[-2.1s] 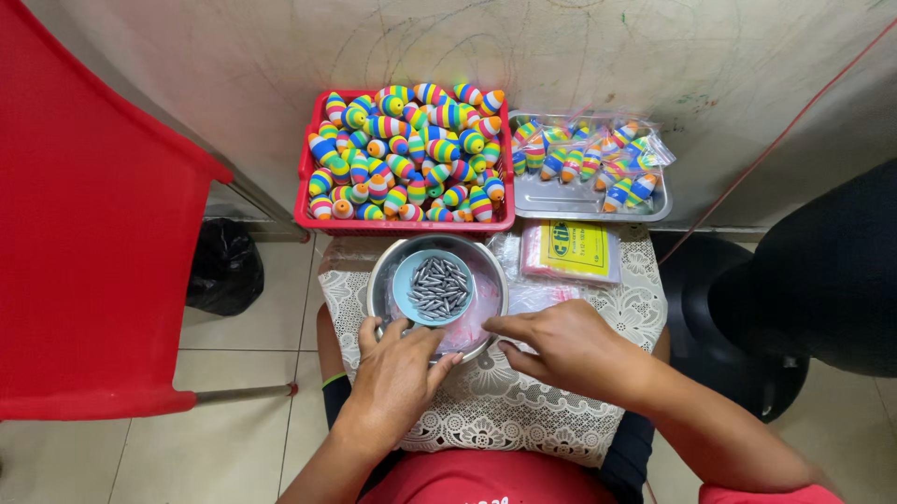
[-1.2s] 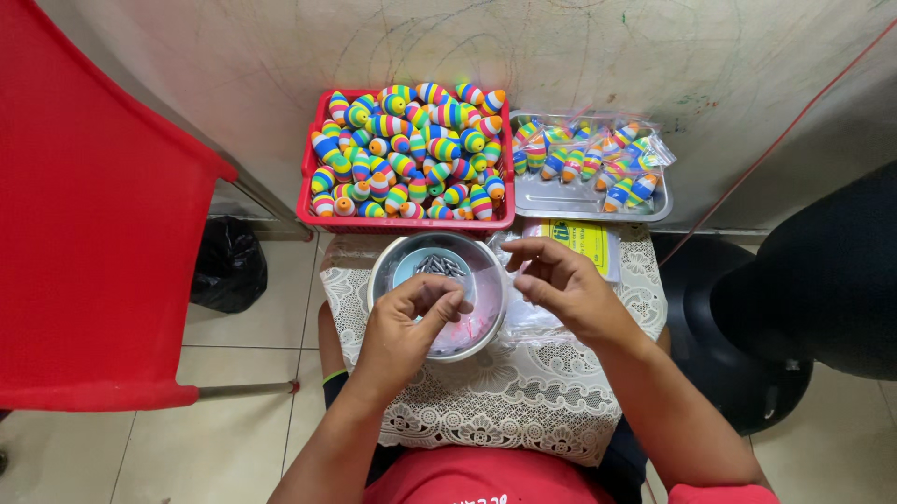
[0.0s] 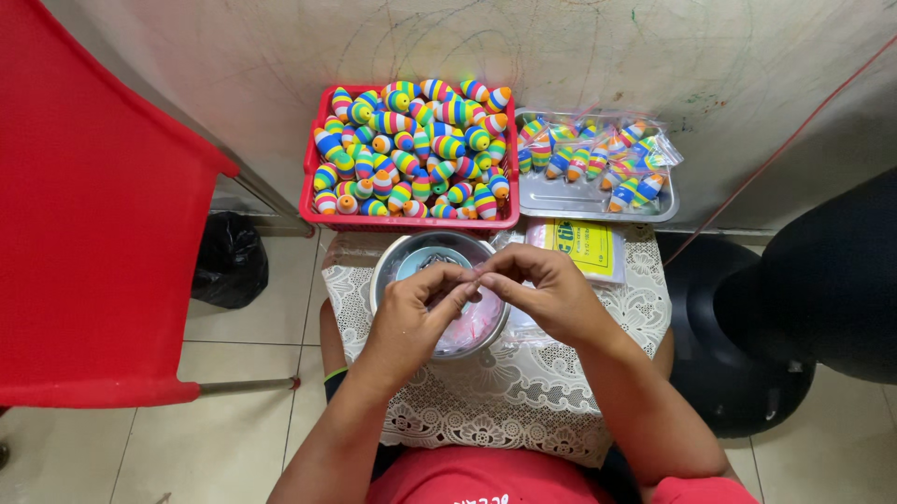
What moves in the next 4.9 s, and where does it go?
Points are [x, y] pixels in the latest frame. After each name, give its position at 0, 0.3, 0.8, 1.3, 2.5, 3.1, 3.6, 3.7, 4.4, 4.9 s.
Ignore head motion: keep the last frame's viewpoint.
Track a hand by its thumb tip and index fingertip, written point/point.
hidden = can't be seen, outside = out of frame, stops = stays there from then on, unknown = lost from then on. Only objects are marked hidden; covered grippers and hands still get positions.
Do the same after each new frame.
small clear zip bag: [474, 291] [474, 278] [473, 275] [472, 273] [479, 284] [475, 287] [475, 288] [474, 287] [471, 293] [463, 291]
left hand: [477, 286]/[481, 281] [458, 278]/[456, 272] [452, 274]/[449, 272] [451, 278]/[450, 274] [456, 289]/[450, 267] [500, 292]/[487, 265] [495, 297]/[481, 251] [496, 302]/[470, 249] [452, 290]/[448, 294] [439, 282]/[437, 286]
right hand: [484, 278]/[479, 274] [506, 254]/[500, 253] [500, 256]/[495, 255] [502, 256]/[498, 261] [514, 258]/[519, 295] [563, 284]/[547, 248] [493, 295]/[497, 279] [499, 288]/[500, 276] [500, 297]/[495, 297] [501, 292]/[492, 281]

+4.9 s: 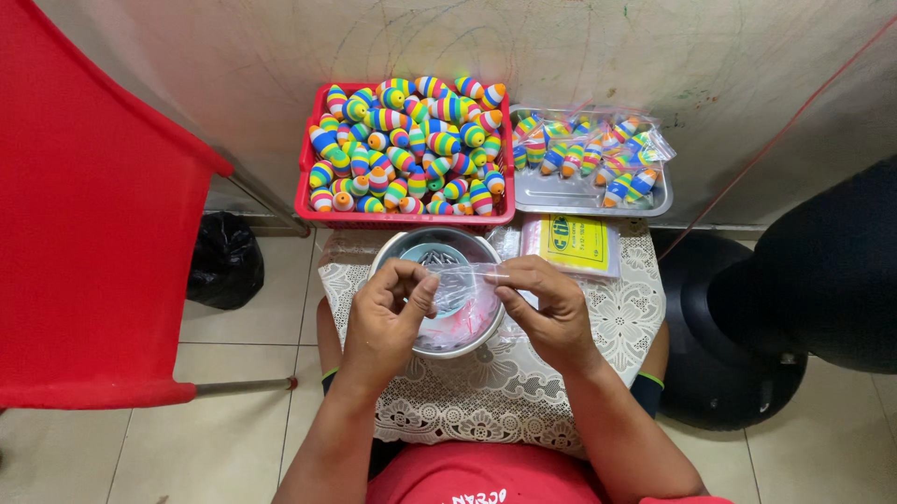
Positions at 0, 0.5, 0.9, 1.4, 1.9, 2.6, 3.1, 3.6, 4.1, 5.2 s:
small clear zip bag: [458, 287] [469, 293] [454, 296] [441, 291] [429, 304] [419, 302] [410, 288] [454, 265] [474, 268] [490, 264]
rainbow-striped foam float: hidden hidden hidden hidden hidden hidden [429, 128] [504, 226] [526, 234] [500, 264]
left hand: [435, 279]/[433, 282] [486, 307]/[486, 275] [476, 305]/[470, 271] [460, 296]/[450, 270] [450, 313]/[439, 286] [443, 314]/[429, 284] [436, 296]/[415, 266] [478, 270]/[447, 234] [501, 275]/[476, 236] [520, 286]/[499, 241]
right hand: [496, 288]/[487, 276] [487, 295]/[476, 289] [469, 312]/[456, 296] [462, 295]/[451, 280] [414, 143]/[417, 125] [395, 126]/[386, 105] [431, 147]/[420, 104] [508, 239]/[526, 198] [528, 248]/[554, 211] [507, 281]/[525, 252]

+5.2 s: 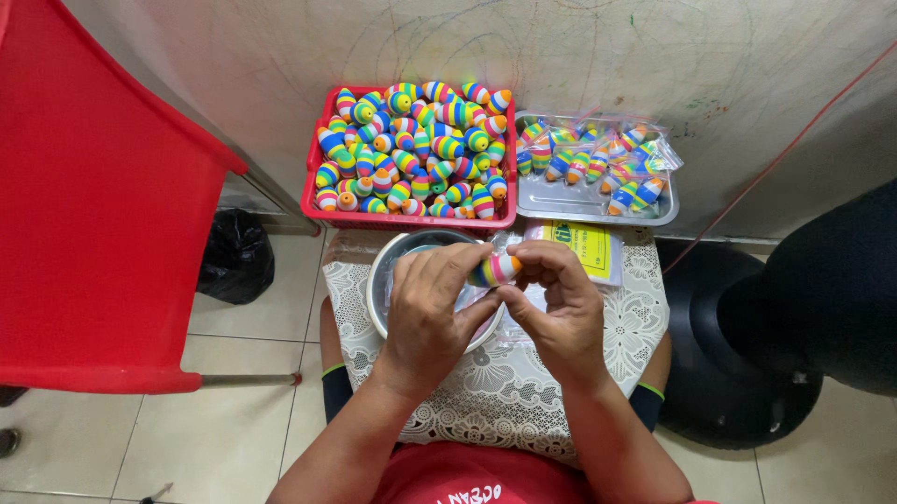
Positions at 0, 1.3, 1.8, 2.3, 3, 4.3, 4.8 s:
small clear zip bag: [484, 269] [455, 275] [461, 280] [460, 282] [471, 282] stops
rainbow-striped foam float: [493, 269] [440, 276] [448, 283] [452, 285] [468, 290] [454, 293] [452, 293]
left hand: [512, 292]/[492, 247] [472, 286]/[461, 263] [464, 280]/[467, 268] [446, 278]/[448, 260] [468, 265]/[480, 269] [479, 281]/[476, 281] [478, 281]/[476, 285]
right hand: [501, 286]/[519, 258] [479, 291]/[470, 294] [492, 279]/[477, 277] [491, 285]/[484, 282] [489, 278]/[486, 279] [482, 289]/[481, 281] [481, 292]/[481, 287]

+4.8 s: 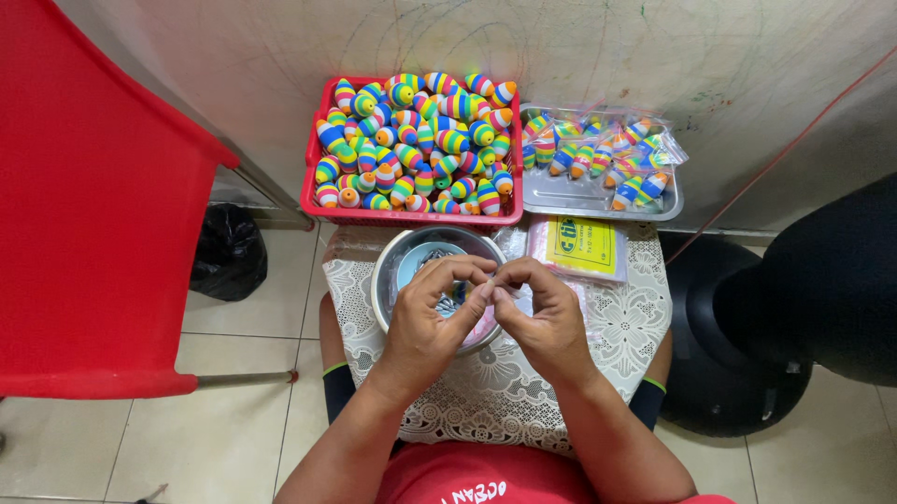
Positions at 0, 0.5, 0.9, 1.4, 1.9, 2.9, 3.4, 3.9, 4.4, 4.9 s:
small clear zip bag: [479, 288] [480, 291] [477, 293] [472, 291] [468, 285] [485, 297] [487, 294] [497, 293] [623, 148] [604, 176]
rainbow-striped foam float: [462, 294] [464, 297] [463, 298] [465, 298] [457, 289] [477, 305] [472, 296] [476, 297] [615, 154] [601, 184]
left hand: [491, 282]/[488, 286] [491, 285]/[488, 289] [482, 283]/[481, 289] [467, 274]/[469, 280] [457, 269]/[458, 276] [487, 290]/[484, 295] [477, 278]/[475, 283] [498, 288]/[494, 288] [437, 292]/[435, 271] [435, 295]/[436, 282]
right hand: [490, 291]/[490, 286] [490, 295]/[491, 295] [490, 296]/[490, 301] [488, 299]/[490, 303] [486, 300]/[486, 304] [492, 302]/[494, 308] [494, 302]/[516, 316] [506, 297]/[493, 295] [643, 141]/[636, 142] [611, 164]/[611, 169]

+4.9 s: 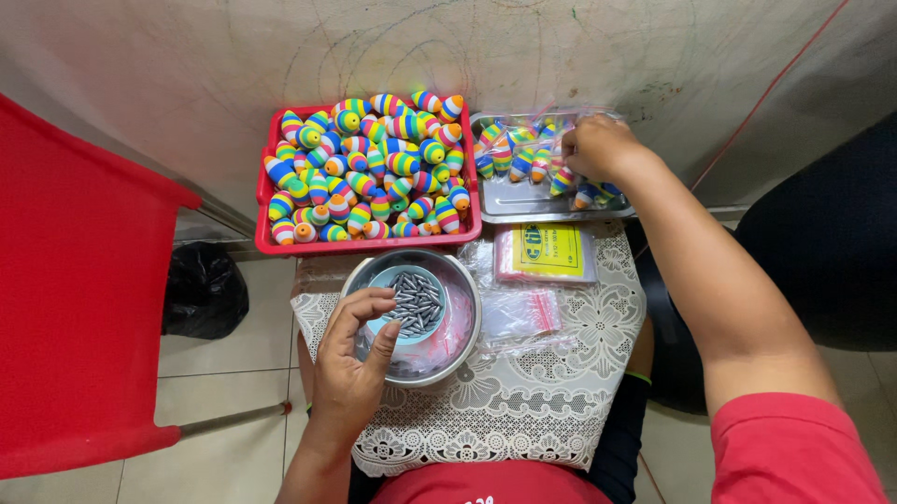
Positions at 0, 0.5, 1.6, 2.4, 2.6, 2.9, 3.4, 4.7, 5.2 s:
left hand: [393, 324]/[394, 309] [379, 321]/[373, 300] [385, 327]/[384, 312] [371, 336]/[371, 323] [379, 339]/[380, 323] [374, 345]/[376, 331] [335, 322]/[341, 313] [377, 334]/[376, 332] [374, 328]/[374, 324]
right hand: [570, 160]/[571, 165] [555, 175]/[552, 175] [552, 193]/[552, 184] [508, 185]/[505, 175] [494, 190]/[484, 179] [496, 186]/[486, 172] [543, 190]/[527, 181] [465, 229]/[456, 209] [420, 185]/[395, 150]

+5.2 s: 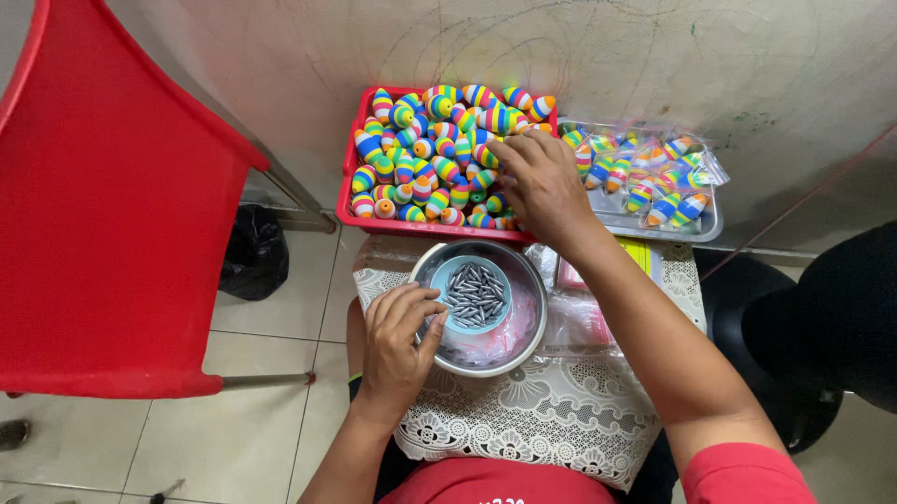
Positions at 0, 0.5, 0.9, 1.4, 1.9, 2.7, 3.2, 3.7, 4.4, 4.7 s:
rainbow-striped foam float: [488, 155] [487, 152] [512, 152] [482, 285] [467, 306] stops
right hand: [501, 182]/[487, 143] [489, 167]/[481, 153] [526, 169]/[507, 136] [497, 300]/[497, 280] [495, 315]/[499, 306] [500, 371]/[500, 342] [497, 369]/[495, 345] [489, 380]/[487, 351] [493, 378]/[491, 338] [494, 364]/[493, 334]

